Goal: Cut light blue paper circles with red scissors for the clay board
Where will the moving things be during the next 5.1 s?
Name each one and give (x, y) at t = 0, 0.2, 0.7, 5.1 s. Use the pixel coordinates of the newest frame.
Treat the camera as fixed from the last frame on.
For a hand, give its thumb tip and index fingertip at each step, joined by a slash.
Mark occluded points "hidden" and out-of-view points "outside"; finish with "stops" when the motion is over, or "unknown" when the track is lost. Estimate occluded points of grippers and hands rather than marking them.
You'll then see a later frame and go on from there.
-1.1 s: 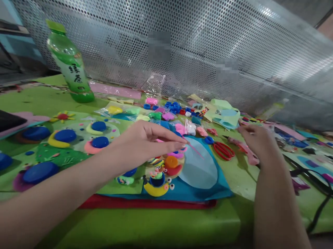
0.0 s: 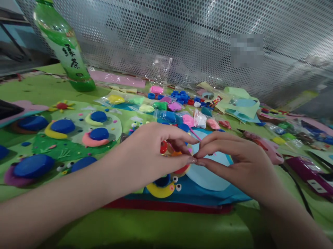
small blue clay piece: hidden (194, 157) (190, 151) hidden
left hand: (196, 156)/(199, 143) (193, 143)/(194, 135) (175, 144)/(186, 131) unknown
right hand: (198, 159)/(196, 163) (199, 157)/(200, 161) (194, 152)/(197, 155) (175, 165)/(176, 164)

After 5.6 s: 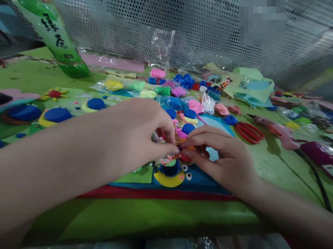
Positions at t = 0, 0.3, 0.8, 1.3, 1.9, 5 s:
right hand: (184, 150)/(181, 149) (184, 152)/(182, 153) (195, 140)/(189, 146) (217, 109)/(209, 114) (173, 124)/(163, 126) (175, 161)/(171, 154)

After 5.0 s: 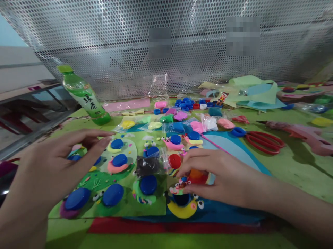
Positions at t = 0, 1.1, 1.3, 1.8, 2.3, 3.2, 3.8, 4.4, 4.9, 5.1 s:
left hand: (104, 141)/(105, 135) (103, 143)/(107, 139) (105, 142)/(107, 139) (108, 140)/(111, 135) (106, 140)/(111, 136) (106, 140)/(111, 136) (106, 140)/(110, 137) (104, 139)/(99, 118) (87, 130)/(80, 105) (102, 121)/(100, 99)
right hand: (184, 190)/(180, 182) (185, 189)/(178, 180) (183, 189)/(182, 184) (182, 189)/(180, 180) (183, 190)/(185, 184) (183, 189)/(184, 184) (189, 187)/(194, 180) (209, 133)/(209, 138) (270, 82)/(262, 84) (207, 101)/(193, 98)

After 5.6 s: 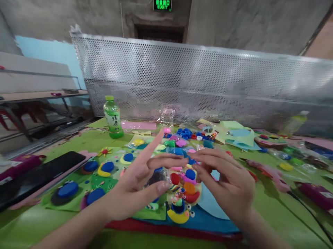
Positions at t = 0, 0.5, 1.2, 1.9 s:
left hand: (167, 183)/(162, 134) (167, 205)/(164, 139) (166, 197)/(180, 167) (174, 180)/(164, 134)
right hand: (197, 165)/(190, 162) (197, 170)/(191, 169) (194, 169)/(187, 170) (186, 176)/(174, 179)

